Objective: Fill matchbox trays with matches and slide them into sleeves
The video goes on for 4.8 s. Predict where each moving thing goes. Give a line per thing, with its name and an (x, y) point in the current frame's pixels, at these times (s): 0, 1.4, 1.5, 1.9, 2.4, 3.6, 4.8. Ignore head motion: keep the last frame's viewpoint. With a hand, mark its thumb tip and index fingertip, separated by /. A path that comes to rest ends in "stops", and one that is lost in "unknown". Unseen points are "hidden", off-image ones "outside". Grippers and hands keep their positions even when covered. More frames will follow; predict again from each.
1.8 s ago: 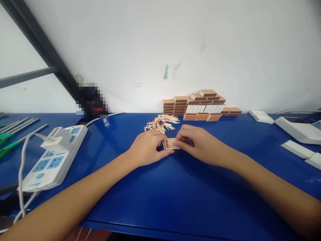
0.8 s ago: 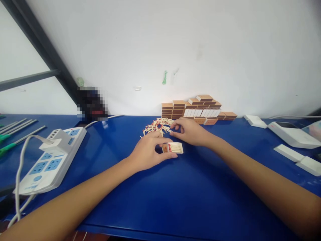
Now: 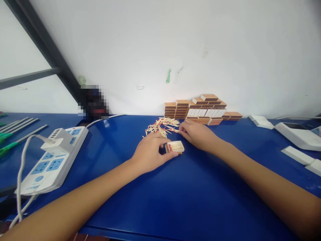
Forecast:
white matchbox tray with matches: (176, 147) (174, 140) (174, 140) (172, 137) (173, 137) (177, 145) (172, 137)
small pinch of red-tipped matches: (175, 130) (177, 139) (178, 138) (173, 136) hidden hidden hidden
left hand: (179, 153)/(173, 148) (179, 145)/(169, 147) (178, 145)/(168, 147) (175, 142)/(169, 141) (176, 142)/(171, 138) (181, 151)/(176, 144) (178, 146)/(173, 137)
right hand: (180, 131)/(182, 133) (184, 141)/(187, 147) (185, 140)/(186, 144) (179, 146)/(177, 133) (183, 141)/(178, 134) (181, 145)/(180, 146) (194, 129)/(191, 131)

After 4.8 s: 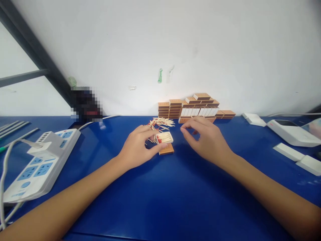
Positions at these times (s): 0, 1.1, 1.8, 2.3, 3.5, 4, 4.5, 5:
white matchbox tray with matches: (164, 138) (172, 151) (166, 144) (165, 144) (172, 150) (165, 143) (168, 147) (166, 142)
left hand: (169, 147)/(165, 138) (174, 159)/(172, 147) (170, 152)/(165, 144) (168, 150)/(162, 145) (175, 156)/(169, 149) (170, 149)/(160, 146) (170, 153)/(166, 145) (171, 148)/(162, 146)
right hand: (186, 130)/(183, 132) (173, 151)/(173, 153) (169, 131)/(169, 130) (172, 130)/(174, 132) (174, 128)/(176, 131) (164, 127)/(167, 130) (162, 132)/(164, 132) (169, 131)/(172, 134)

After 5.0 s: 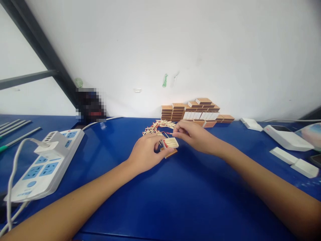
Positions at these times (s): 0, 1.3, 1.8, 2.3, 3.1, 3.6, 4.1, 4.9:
white matchbox tray with matches: (171, 143) (175, 148) (172, 148) (178, 156) (177, 156) (170, 145) (172, 147) (175, 150)
small pinch of red-tipped matches: hidden hidden hidden hidden hidden (176, 135) (173, 146) (175, 148)
left hand: (176, 150)/(166, 147) (178, 154)/(172, 147) (174, 154)/(168, 149) (180, 162)/(176, 154) (179, 164)/(174, 154) (174, 151)/(168, 146) (176, 154)/(170, 148) (178, 157)/(174, 149)
right hand: (173, 133)/(176, 136) (175, 133)/(176, 136) (173, 133)/(175, 136) (170, 131)/(172, 134) (161, 137)/(170, 140) (181, 139)/(187, 142) (181, 148)/(182, 150) (180, 146)/(181, 147)

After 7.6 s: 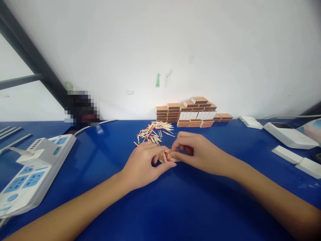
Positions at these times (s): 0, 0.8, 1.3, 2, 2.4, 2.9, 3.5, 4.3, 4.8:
white matchbox tray with matches: (171, 156) (164, 143) (166, 146) (164, 145) (163, 144) (163, 144) (158, 136) (164, 146) (150, 129)
red-tipped matchstick: hidden (169, 134) (169, 134) (165, 130) (169, 133) (164, 142) hidden hidden hidden
left hand: (176, 163)/(171, 155) (166, 149)/(163, 141) (168, 151)/(162, 145) (168, 150)/(162, 141) (167, 150)/(162, 143) (166, 150)/(163, 141) (160, 142)/(156, 133) (167, 152)/(164, 143) (152, 134)/(149, 127)
right hand: (172, 153)/(175, 155) (180, 135)/(181, 138) (172, 135)/(175, 138) (167, 132)/(171, 135) (173, 132)/(175, 136) (169, 141)/(171, 145) (168, 144)/(172, 147) (166, 142)/(168, 146) (167, 163)/(158, 151)

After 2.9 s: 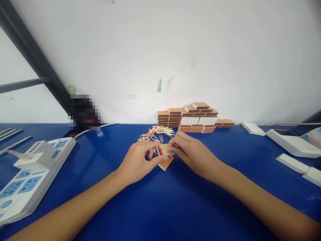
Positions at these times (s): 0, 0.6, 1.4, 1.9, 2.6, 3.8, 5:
white matchbox tray with matches: (165, 150) (159, 142) (166, 152) (151, 134) (163, 146) hidden hidden
orange-brown matchbox sleeve: (166, 162) (166, 162) (166, 162) (166, 162) (177, 145) (155, 108) (163, 110)
left hand: (168, 157)/(165, 147) (161, 148)/(157, 138) (168, 158)/(166, 149) (154, 139)/(151, 132) (163, 153)/(162, 144) (156, 111)/(153, 110) (159, 149)/(159, 146)
right hand: (171, 147)/(172, 151) (170, 150)/(174, 153) (168, 148)/(170, 152) (169, 171)/(160, 157) (174, 153)/(170, 142) (192, 138)/(187, 135) (246, 125)/(263, 125)

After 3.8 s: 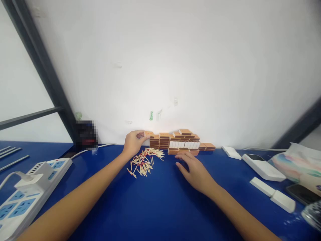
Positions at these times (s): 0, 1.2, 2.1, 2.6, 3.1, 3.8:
orange-brown matchbox sleeve: (148, 134) (156, 135) stops
white matchbox tray: (233, 154) hidden (169, 201) (173, 200) (163, 185) (161, 185)
bunch of red-tipped matches: hidden hidden hidden (146, 166) (167, 176) (168, 174)
left hand: (149, 136)/(147, 135) (149, 172)/(150, 170) (163, 214)/(155, 201) (164, 216)/(155, 201) (159, 195)/(154, 187) (159, 192)/(155, 185)
right hand: (178, 163)/(174, 159) (224, 151)/(238, 151) (153, 169)/(159, 170) (146, 169)/(151, 171) (168, 176)/(175, 180) (170, 175)/(173, 178)

